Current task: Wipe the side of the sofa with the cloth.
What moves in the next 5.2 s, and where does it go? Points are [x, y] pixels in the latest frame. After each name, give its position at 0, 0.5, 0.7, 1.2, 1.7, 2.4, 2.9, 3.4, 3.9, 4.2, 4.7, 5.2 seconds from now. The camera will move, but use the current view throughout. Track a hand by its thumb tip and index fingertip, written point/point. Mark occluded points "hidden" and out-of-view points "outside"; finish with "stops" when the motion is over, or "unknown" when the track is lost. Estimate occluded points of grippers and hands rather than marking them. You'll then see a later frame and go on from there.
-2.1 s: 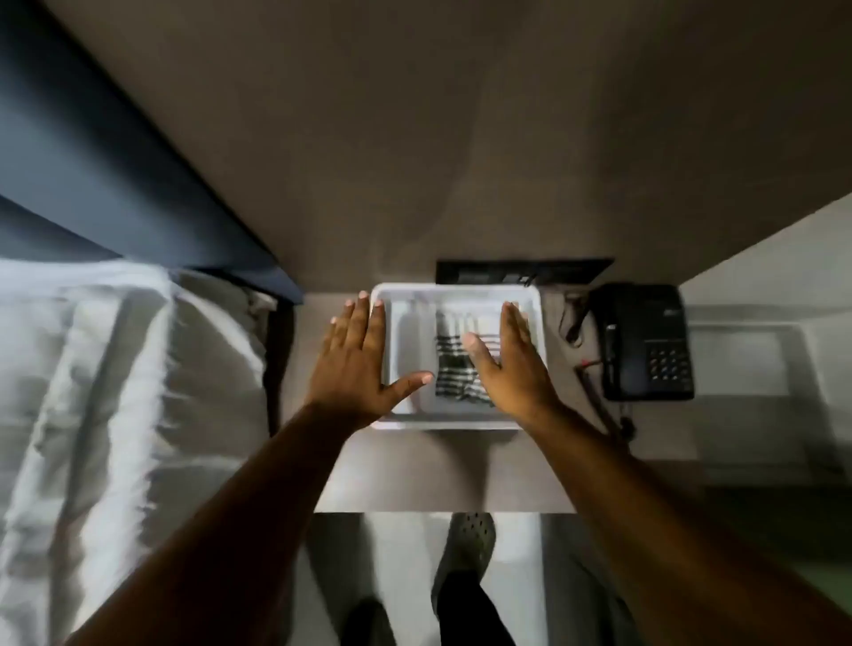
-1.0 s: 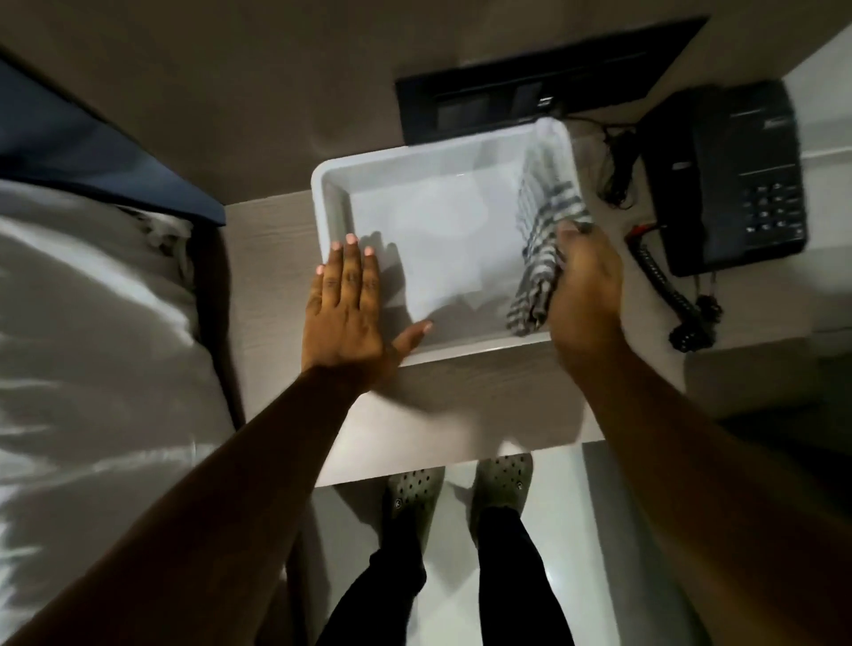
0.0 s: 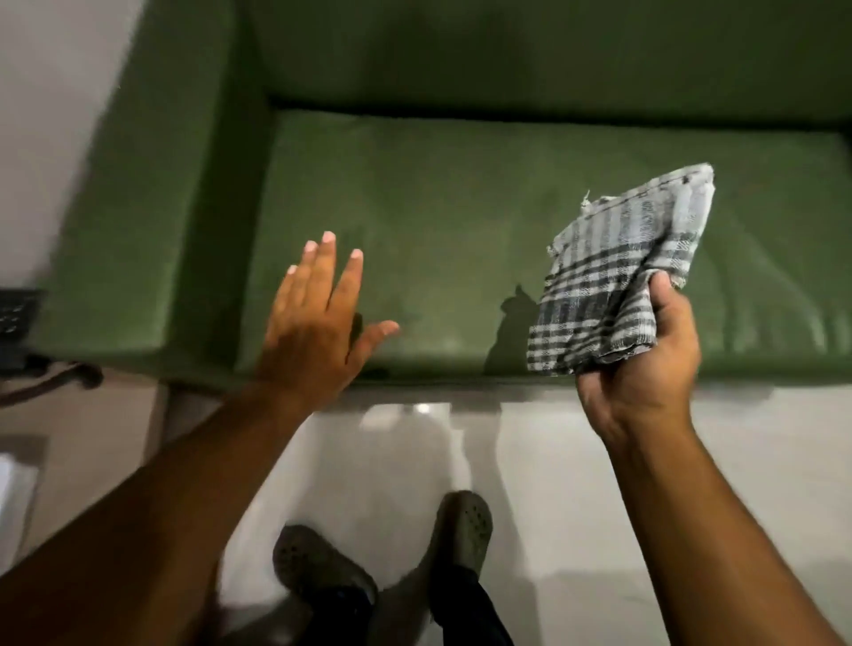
grey and white checkered cloth: [616, 273] [833, 507] [816, 530] [838, 532] [749, 398] [782, 388] [786, 393] [733, 393] [800, 388] [724, 390] [652, 388] [738, 387]
left hand: [394, 314]/[354, 262] [724, 401]/[706, 341] [769, 421]/[760, 366] [836, 391]/outside [829, 387]/outside [829, 388]/outside [824, 385]/outside [824, 384]/outside [822, 384]/outside [822, 387]/outside [739, 384]/[784, 347] [745, 387]/[788, 345]
right hand: [650, 278]/[610, 248] outside/[846, 495] outside/[831, 519] outside [736, 395]/[757, 393] [785, 387]/[791, 392] [781, 385]/[794, 392] [750, 390]/[736, 392] [806, 386]/[808, 389] [734, 385]/[721, 380] [655, 382]/[648, 380] [729, 381]/[735, 385]

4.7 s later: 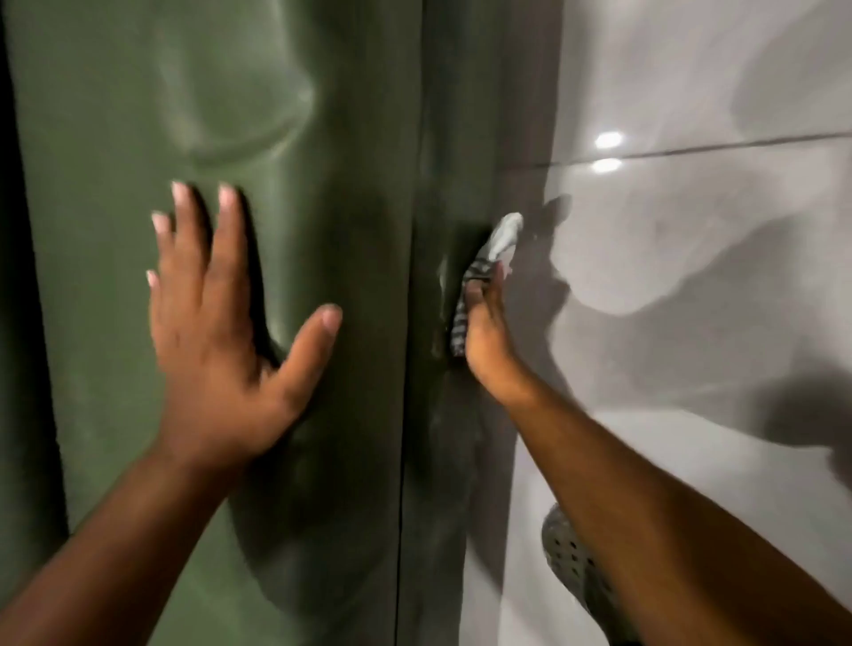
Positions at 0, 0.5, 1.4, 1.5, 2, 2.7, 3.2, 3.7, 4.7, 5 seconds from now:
grey and white checkered cloth: [479, 270] [454, 135] [447, 285] [447, 286] [441, 519] [465, 489] [456, 428] [457, 176] [490, 137] [457, 38]
left hand: [332, 307]/[224, 193] [339, 292]/[214, 187] [327, 283]/[248, 196] [332, 286]/[237, 197] [337, 506]/[252, 427] [347, 496]/[251, 428] [354, 501]/[264, 417] [359, 206]/[234, 2] [360, 197]/[247, 50] [363, 200]/[257, 54]
right hand: [461, 277]/[465, 273] [425, 180]/[452, 138] [414, 316]/[436, 271] [414, 326]/[438, 277] [404, 556]/[447, 516] [448, 510]/[482, 467] [410, 469]/[451, 421] [417, 221]/[437, 165] [460, 147]/[495, 140] [414, 59]/[449, 25]

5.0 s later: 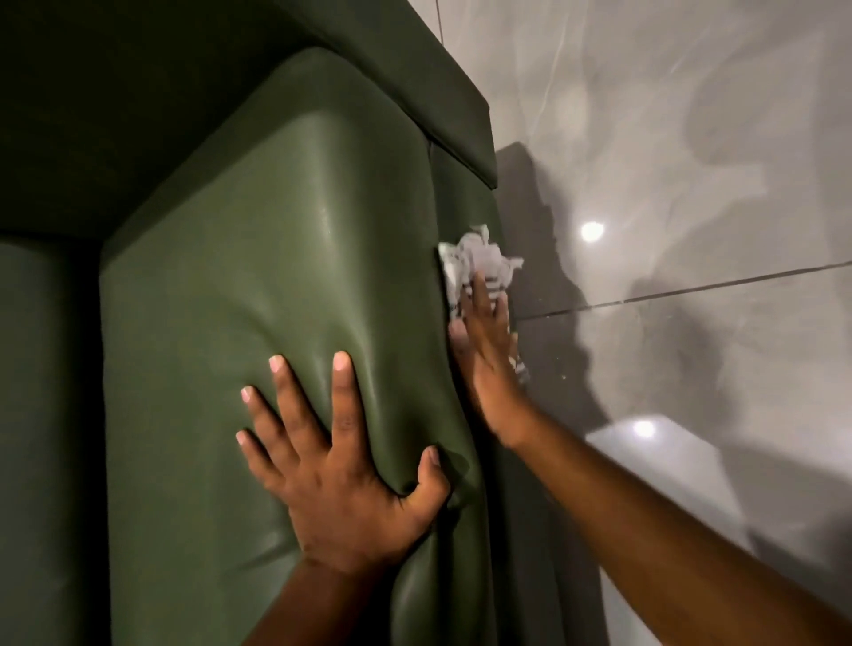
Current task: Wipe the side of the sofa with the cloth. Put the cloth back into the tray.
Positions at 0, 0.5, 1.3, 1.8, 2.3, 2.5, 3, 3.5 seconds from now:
grey and white checkered cloth: [478, 282] [518, 279] [720, 574] hidden hidden hidden hidden hidden
left hand: [430, 443]/[333, 349] [434, 444]/[344, 348] [424, 491]/[323, 387] outside unknown
right hand: [449, 307]/[468, 269] [495, 297]/[487, 296] [810, 559]/[698, 508] unknown

